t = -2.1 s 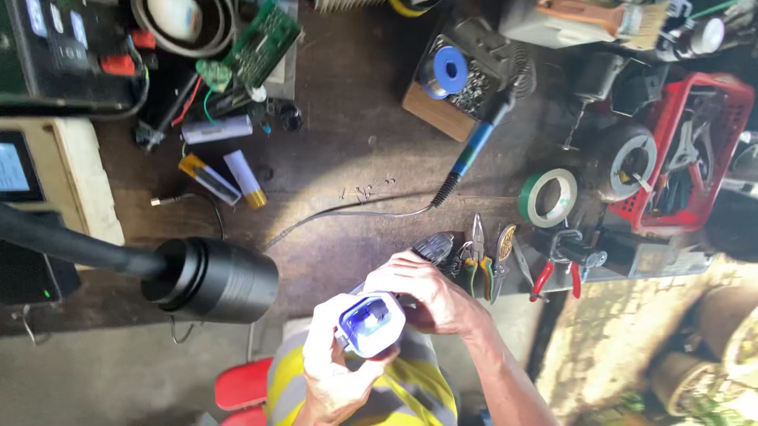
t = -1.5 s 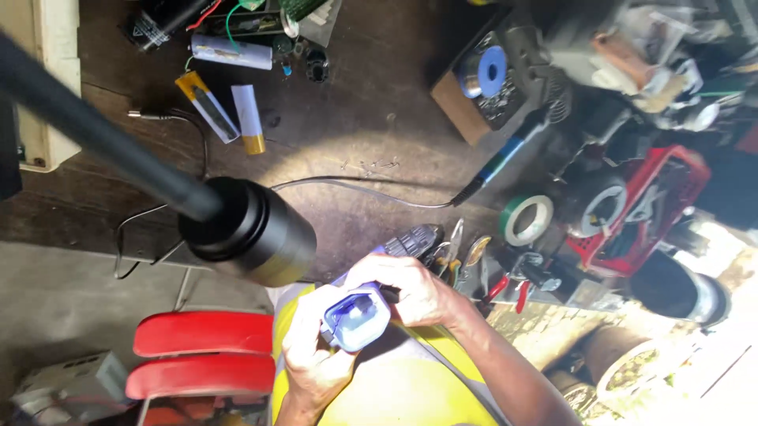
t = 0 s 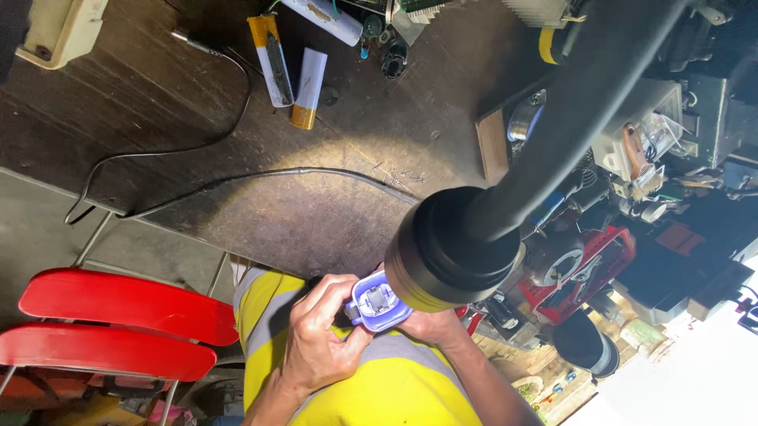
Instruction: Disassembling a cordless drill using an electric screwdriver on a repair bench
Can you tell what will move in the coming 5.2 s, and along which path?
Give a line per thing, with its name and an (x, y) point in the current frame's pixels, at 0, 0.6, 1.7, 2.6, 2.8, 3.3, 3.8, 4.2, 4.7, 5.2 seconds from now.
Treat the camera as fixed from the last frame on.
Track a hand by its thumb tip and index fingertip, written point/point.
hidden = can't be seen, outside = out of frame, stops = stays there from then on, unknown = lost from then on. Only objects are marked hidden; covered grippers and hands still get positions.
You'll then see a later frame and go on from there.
blue cordless drill: (379, 301) (379, 299) (378, 297) (380, 295) (381, 299) (389, 326) (386, 331) (380, 318) (383, 318) (390, 275)
left hand: (367, 317)/(362, 289) (371, 313)/(361, 290) (372, 311)/(360, 287) (365, 310)/(358, 286) (372, 312)/(359, 287) (385, 336)/(379, 309) (384, 343)/(380, 318) (382, 337)/(375, 308) (381, 331)/(376, 303) (387, 349)/(401, 322)
right hand: (373, 316)/(373, 279) (361, 315)/(367, 295) (373, 319)/(377, 269) (373, 317)/(379, 268) (369, 317)/(370, 285) (382, 329)/(374, 302) (392, 333)/(381, 309) (382, 327)/(376, 299) (388, 330)/(378, 294) (415, 326)/(401, 303)

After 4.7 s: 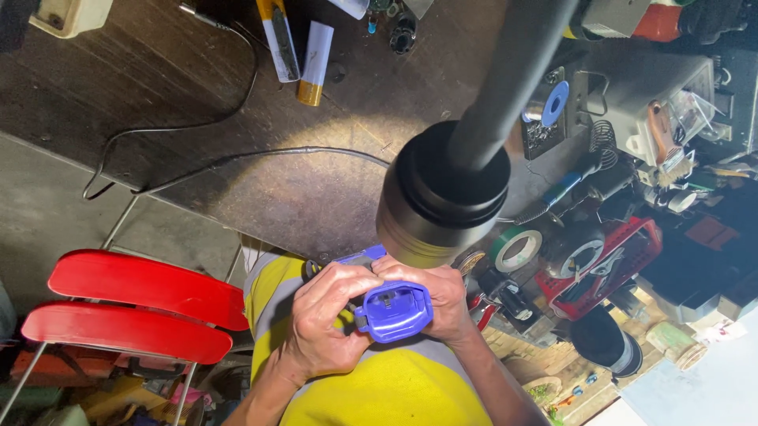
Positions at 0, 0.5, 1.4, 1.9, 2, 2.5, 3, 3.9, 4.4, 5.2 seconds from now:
blue cordless drill: (388, 301) (399, 259) (377, 230) stops
left hand: (384, 310)/(380, 283) (389, 328)/(405, 303) (316, 274)/(358, 274) (320, 285)/(334, 275) (336, 254)/(347, 248) (369, 170)/(377, 157) (376, 147)/(377, 144) (330, 247)/(328, 245) (328, 242)/(325, 236) (324, 228)/(325, 224)
right hand: (392, 311)/(383, 276) (419, 307)/(406, 285) (397, 292)/(410, 286) (391, 305)/(396, 295) (392, 312)/(394, 302) (416, 327)/(417, 321) (410, 324)/(412, 319) (386, 304)/(388, 297) (391, 289)/(391, 284) (417, 183)/(414, 188)

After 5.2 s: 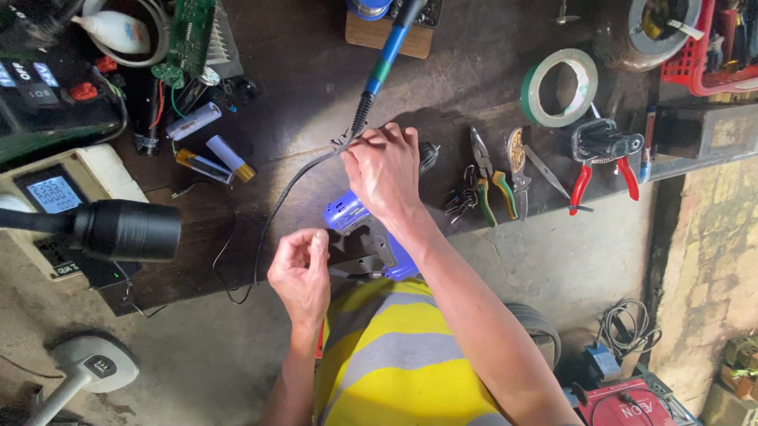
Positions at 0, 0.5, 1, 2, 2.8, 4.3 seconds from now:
left hand: (321, 235)/(319, 232) (329, 170)/(325, 154) (337, 166)/(329, 154) (334, 163)/(330, 156) (331, 155)/(333, 152) (312, 158)/(314, 139)
right hand: (344, 152)/(350, 156) (345, 143)/(352, 147) (413, 210)/(411, 206) (400, 208)/(398, 208) (403, 205)/(402, 201) (407, 205)/(403, 203)

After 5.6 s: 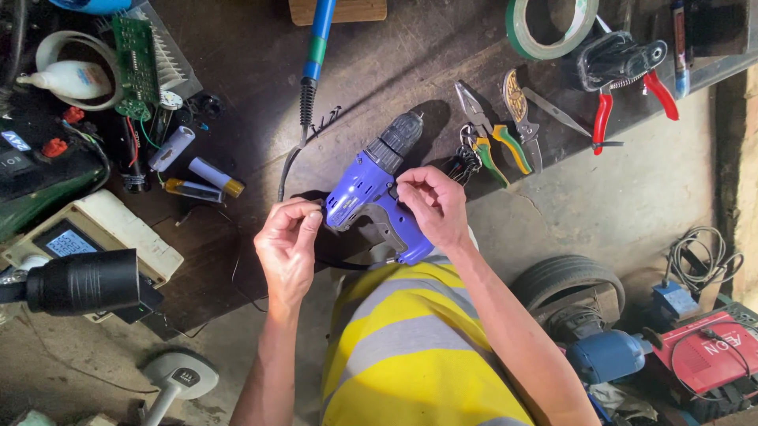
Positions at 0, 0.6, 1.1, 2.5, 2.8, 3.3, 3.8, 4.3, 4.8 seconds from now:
blue cordless drill: (371, 189) (371, 189) (371, 189) (371, 189) (371, 189) (371, 189) (371, 189) (372, 189) (368, 166)
small black screws: (326, 120) (326, 120) (326, 120) (328, 99) (417, 187) (425, 206) (410, 215) (408, 213) (394, 198)
left hand: (317, 210)/(319, 207) (320, 209)/(320, 207) (312, 178)/(313, 161) (294, 195)/(296, 201) (389, 249)/(392, 251) (390, 238)/(392, 240) (389, 237)/(392, 237) (379, 242)/(373, 224) (354, 206)/(354, 194)
right hand: (400, 188)/(399, 184) (401, 188)/(400, 185) (390, 190)/(397, 180) (337, 89)/(331, 101) (424, 178)/(423, 182) (428, 205)/(429, 205) (417, 220)/(414, 207) (416, 216)/(415, 209) (397, 201)/(401, 190)

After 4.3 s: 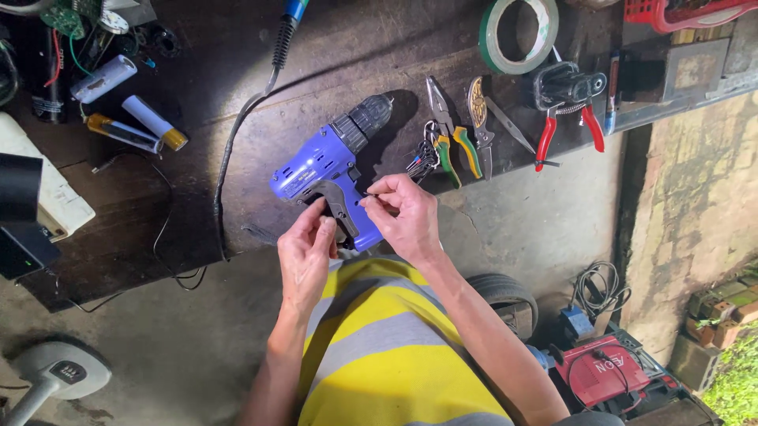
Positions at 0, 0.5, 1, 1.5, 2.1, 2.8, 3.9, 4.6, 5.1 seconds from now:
blue cordless drill: (329, 168) (330, 142) stops
small black screws: (364, 196) (351, 179) (354, 178) (351, 185) (366, 197) (383, 212) (366, 213) hidden hidden
left hand: (330, 222)/(326, 204) (309, 180)/(311, 167) (298, 246)/(296, 237) (307, 246)/(307, 234) (313, 246)/(312, 236) (321, 239)/(317, 231) (319, 234)/(318, 230) (324, 193)/(319, 184) (323, 189)/(322, 187)
right hand: (371, 200)/(371, 192) (354, 182)/(360, 171) (349, 185)/(360, 173) (347, 188)/(358, 177) (342, 186)/(357, 175) (387, 217)/(386, 205) (364, 220)/(366, 209) (345, 185)/(345, 176) (340, 184)/(346, 184)

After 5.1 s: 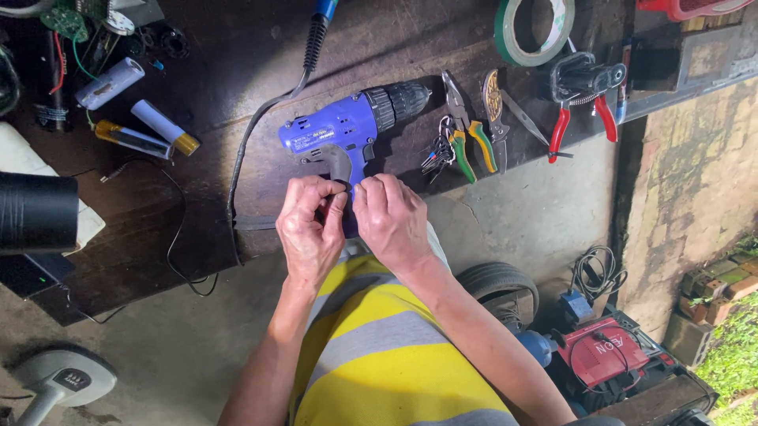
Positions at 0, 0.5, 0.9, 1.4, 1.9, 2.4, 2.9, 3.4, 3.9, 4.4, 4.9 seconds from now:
blue cordless drill: (345, 137) (345, 137) (345, 137) (345, 137) (345, 137) (345, 137) (345, 137) (356, 151) (371, 162) stops
black and yellow electric screwdriver: hidden hidden hidden (351, 129) (452, 298) (460, 330) (457, 296) (528, 234) (512, 231) (492, 228) (496, 231)
left hand: (342, 191)/(341, 189) (340, 199)/(337, 180) (352, 249)/(344, 236) (349, 152)/(339, 124) (485, 329)/(479, 323) (364, 242)/(364, 229) (358, 239)/(429, 229) (352, 141)/(340, 110) (369, 171)/(351, 136) stops
right hand: (358, 185)/(363, 185) (370, 188)/(389, 210) (468, 234)/(460, 255) (450, 252)/(444, 261) (508, 311)/(507, 290) (505, 358)/(509, 339) (503, 333)/(507, 298) (577, 283)/(569, 233) (541, 280)/(554, 231) (514, 273)/(531, 227) (518, 271)/(533, 229)

